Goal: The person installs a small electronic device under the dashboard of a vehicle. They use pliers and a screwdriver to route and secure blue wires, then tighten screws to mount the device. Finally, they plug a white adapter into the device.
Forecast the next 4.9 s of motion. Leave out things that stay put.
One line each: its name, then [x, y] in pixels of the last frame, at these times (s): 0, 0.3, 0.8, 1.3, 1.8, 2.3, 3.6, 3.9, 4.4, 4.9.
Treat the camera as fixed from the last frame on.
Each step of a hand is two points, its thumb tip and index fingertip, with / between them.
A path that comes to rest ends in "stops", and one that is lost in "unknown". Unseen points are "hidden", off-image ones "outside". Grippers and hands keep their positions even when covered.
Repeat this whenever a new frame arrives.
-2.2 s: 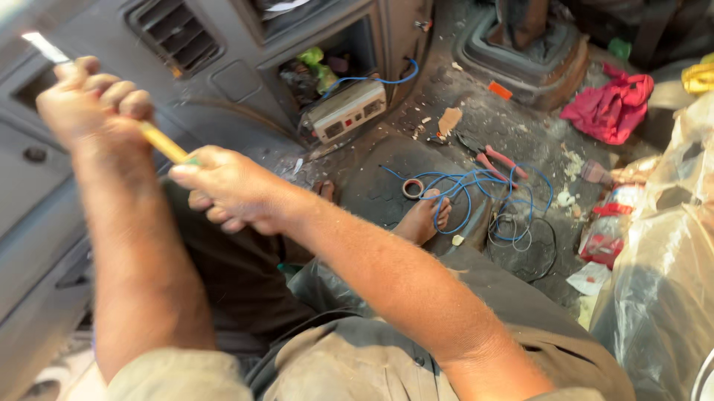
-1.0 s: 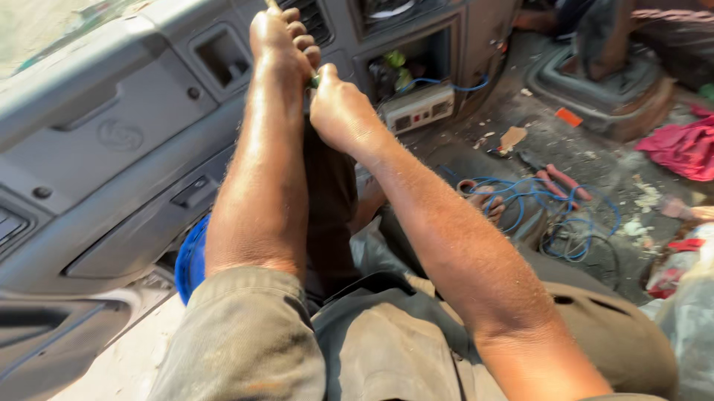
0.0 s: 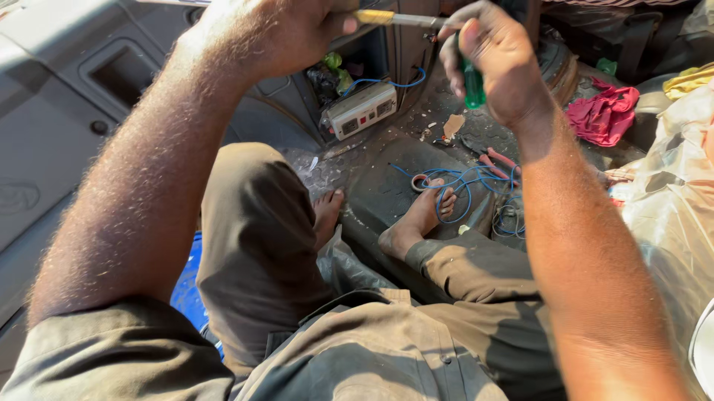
long screwdriver with green handle and yellow sleeve: [374, 17] [362, 45] [436, 67] [442, 163] [436, 147] [435, 144] [435, 138] [430, 147] stops
right hand: [466, 27]/[446, 37] [448, 87]/[441, 77] [469, 129]/[463, 111] [465, 196]/[459, 189] [469, 170]/[461, 163] [473, 164]/[461, 164] [468, 167]/[471, 154] [463, 167]/[459, 163] [463, 169]/[456, 166] [473, 170]/[464, 162]

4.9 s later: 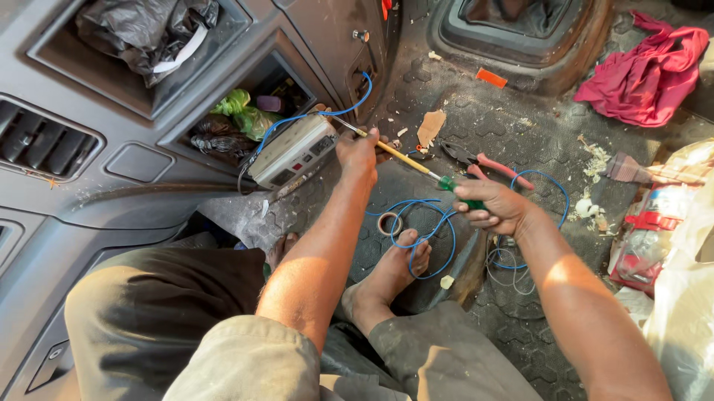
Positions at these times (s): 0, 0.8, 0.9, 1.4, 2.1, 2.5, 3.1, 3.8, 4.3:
long screwdriver with green handle and yellow sleeve: [405, 159] [406, 156] [406, 158] [406, 160] [404, 152] [405, 159] [403, 160] [427, 186] [326, 234]
left hand: [375, 129]/[370, 129] [374, 124]/[371, 126] [374, 125]/[371, 127] [370, 125]/[370, 127] [369, 123]/[369, 125] [367, 125]/[369, 128] [369, 121]/[371, 126] [390, 144]/[389, 147] [294, 178]/[298, 172]
right hand: [456, 191]/[445, 177] [457, 197]/[451, 173] [452, 200]/[447, 178] [459, 192]/[450, 173] [460, 194]/[455, 172] [452, 199]/[446, 181] [449, 194]/[450, 177] [465, 229]/[462, 216] [345, 284]/[345, 275]

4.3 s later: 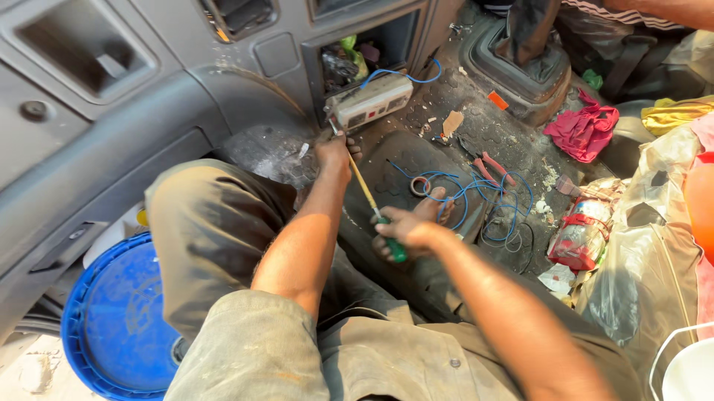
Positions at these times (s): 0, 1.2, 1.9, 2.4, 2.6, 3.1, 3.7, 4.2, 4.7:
long screwdriver with green handle and yellow sleeve: [363, 184] [350, 187] [355, 184] [352, 185] [350, 185] [355, 183] [347, 186] stops
left hand: [341, 129]/[344, 126] [342, 133]/[330, 121] [337, 130]/[332, 122] [332, 127]/[334, 123] [331, 127]/[332, 122] [329, 130]/[333, 124] stops
right hand: [378, 227]/[373, 222] [364, 227]/[357, 217] [358, 224]/[359, 208] [356, 220]/[357, 207] [361, 221]/[351, 211] [367, 216]/[353, 207] [356, 225]/[346, 212] [354, 222]/[352, 203] [349, 226]/[350, 206]

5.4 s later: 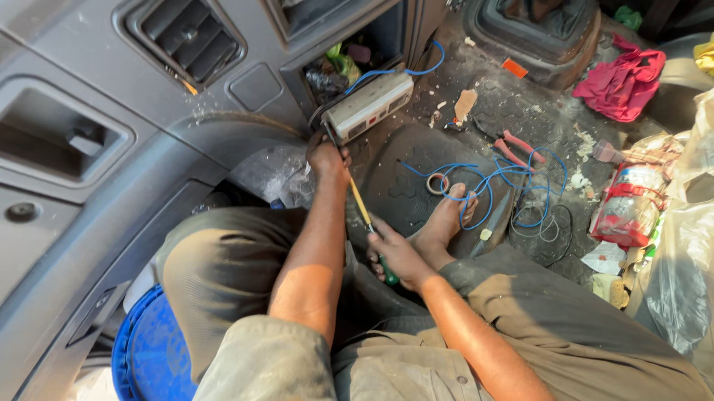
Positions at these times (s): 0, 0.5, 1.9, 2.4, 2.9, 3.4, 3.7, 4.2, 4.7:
long screwdriver with green handle and yellow sleeve: [358, 198] [360, 198] [491, 189] [452, 77] stops
small silver electronic box with red switch: [369, 107] [369, 107] [375, 101] stops
short blue power wire: [399, 71] [399, 71] [399, 71] [399, 71] [407, 62] [406, 66] [406, 68] [402, 63] [415, 55]
left hand: [329, 140]/[327, 128] [327, 137]/[327, 127] [362, 134]/[351, 104] [362, 116]/[364, 87] [363, 102]/[368, 90] [352, 111]/[363, 86] [359, 113]/[370, 88] [354, 115]/[360, 95] [355, 119]/[359, 105]
right hand: [370, 237]/[366, 215] [371, 237]/[368, 215] [473, 219]/[490, 220] [441, 123]/[448, 112] [417, 52]/[420, 60] [416, 61]/[415, 63] [414, 62]/[410, 65] [400, 77]/[403, 71] [393, 89]/[387, 80]

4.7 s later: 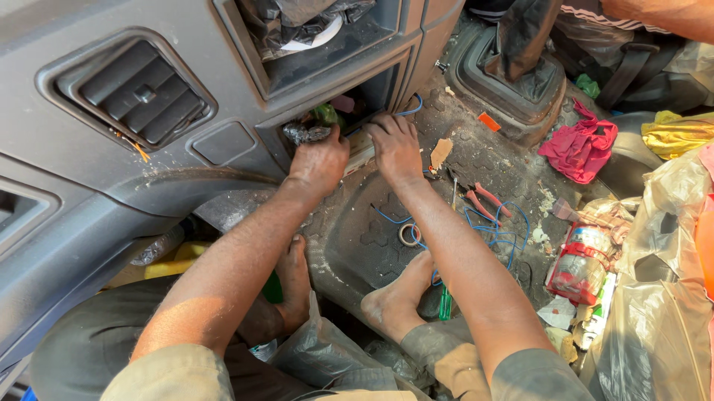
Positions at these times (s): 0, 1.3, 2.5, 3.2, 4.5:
short blue power wire: [399, 114] [393, 117] [387, 120] [378, 124] [375, 125]
left hand: [331, 159]/[335, 145] [305, 166]/[302, 156] [300, 166]/[298, 157] [301, 175]/[301, 169] [308, 171]/[308, 160]
right hand: [373, 136]/[367, 126] [337, 160]/[325, 144] [321, 163]/[315, 151] [324, 153]/[328, 142] [329, 163]/[325, 151]

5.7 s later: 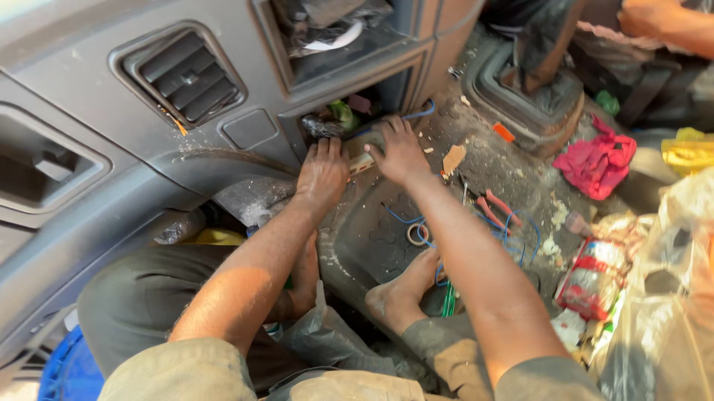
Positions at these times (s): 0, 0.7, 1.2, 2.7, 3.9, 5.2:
long screwdriver with green handle and yellow sleeve: [462, 206] [452, 245] [455, 243] [465, 178] [446, 185] [450, 187]
left hand: [345, 175]/[341, 150] [383, 152]/[377, 111] [387, 195]/[383, 188] [389, 135]/[392, 138] [397, 142]/[396, 145] [399, 138]/[399, 145]
right hand: [371, 145]/[380, 124] [442, 272]/[458, 269] [437, 260]/[443, 265] [475, 213]/[480, 194] [458, 211]/[450, 202] [455, 212]/[450, 202]

